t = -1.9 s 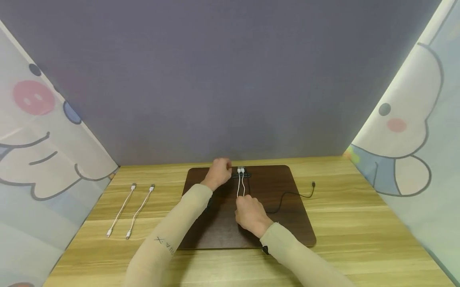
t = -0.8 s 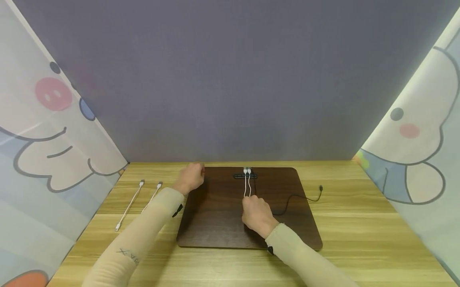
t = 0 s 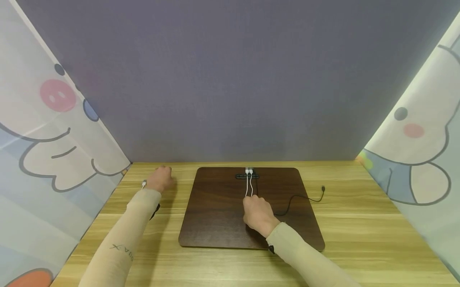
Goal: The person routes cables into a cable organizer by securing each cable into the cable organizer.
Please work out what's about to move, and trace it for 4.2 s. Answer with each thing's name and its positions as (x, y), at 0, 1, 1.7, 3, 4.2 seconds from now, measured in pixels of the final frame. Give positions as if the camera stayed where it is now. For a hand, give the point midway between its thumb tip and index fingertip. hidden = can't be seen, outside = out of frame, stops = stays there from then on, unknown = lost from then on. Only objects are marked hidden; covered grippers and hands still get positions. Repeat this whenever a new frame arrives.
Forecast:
short white USB cable: hidden hidden (173, 203) (212, 195) (232, 193)
left hand: (166, 180) (168, 184) (186, 180) (221, 168) (233, 164)
right hand: (248, 220) (245, 220) (232, 217) (215, 212) (230, 212)

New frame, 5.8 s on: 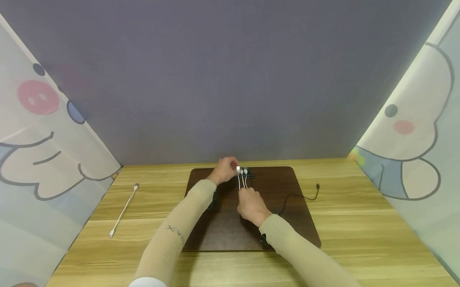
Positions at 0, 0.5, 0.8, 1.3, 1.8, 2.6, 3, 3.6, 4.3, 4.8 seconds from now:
short white USB cable: (239, 186) (238, 186) (238, 185) (238, 187) (238, 188) (238, 194) (239, 198) stops
left hand: (238, 172) (238, 172) (238, 172) (238, 172) (238, 171) (228, 170) (212, 174) (190, 174) (149, 174) (128, 187)
right hand: (241, 210) (241, 210) (240, 211) (239, 214) (241, 213) (240, 214) (240, 207) (235, 193) (215, 196) (210, 201)

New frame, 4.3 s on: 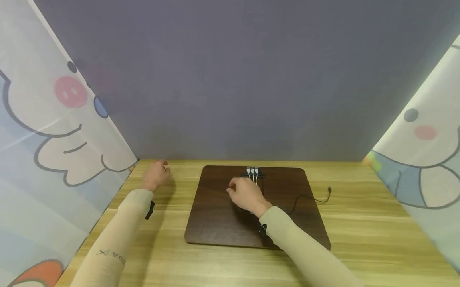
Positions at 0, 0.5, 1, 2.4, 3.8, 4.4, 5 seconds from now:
short white USB cable: hidden hidden hidden (173, 204) (204, 190) (221, 183) (233, 182)
left hand: (164, 168) (144, 179) unknown
right hand: (226, 193) (221, 197) (214, 202) (174, 209) (195, 213) (217, 206) (233, 205)

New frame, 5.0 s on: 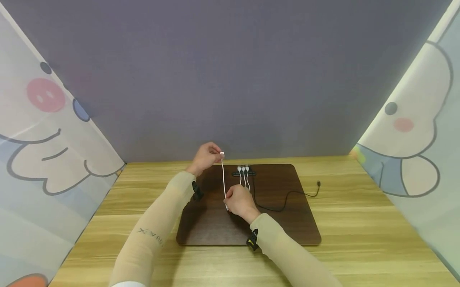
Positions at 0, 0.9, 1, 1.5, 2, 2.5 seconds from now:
short white USB cable: (224, 182) (233, 181) (234, 181) (236, 183) stops
left hand: (221, 156) (233, 161) (233, 162) (235, 165) stops
right hand: (224, 204) (234, 207) stops

